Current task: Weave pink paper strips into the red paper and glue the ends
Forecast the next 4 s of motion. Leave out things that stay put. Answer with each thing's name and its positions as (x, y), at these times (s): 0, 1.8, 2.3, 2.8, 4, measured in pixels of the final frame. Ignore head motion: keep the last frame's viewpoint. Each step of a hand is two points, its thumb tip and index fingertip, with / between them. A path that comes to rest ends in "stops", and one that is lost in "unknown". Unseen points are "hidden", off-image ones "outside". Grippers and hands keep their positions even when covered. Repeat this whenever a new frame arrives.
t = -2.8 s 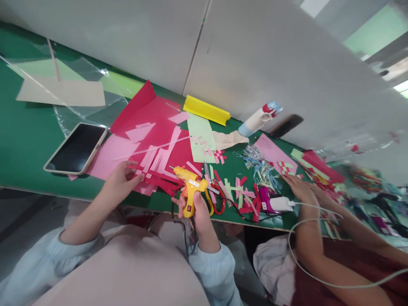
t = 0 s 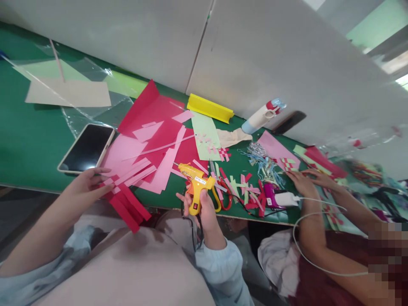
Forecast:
yellow hot glue gun: (198, 184) (197, 187) (197, 188) (194, 186) (178, 181)
woven red and pink paper strips: (121, 190) (123, 180) (118, 176) hidden (117, 176)
left hand: (117, 183)/(113, 172) (120, 171)/(117, 159) (115, 166)/(112, 156) unknown
right hand: (204, 189)/(190, 197) (203, 194)/(187, 194) (201, 193)/(187, 193) (198, 192)/(184, 193) (183, 186)/(170, 190)

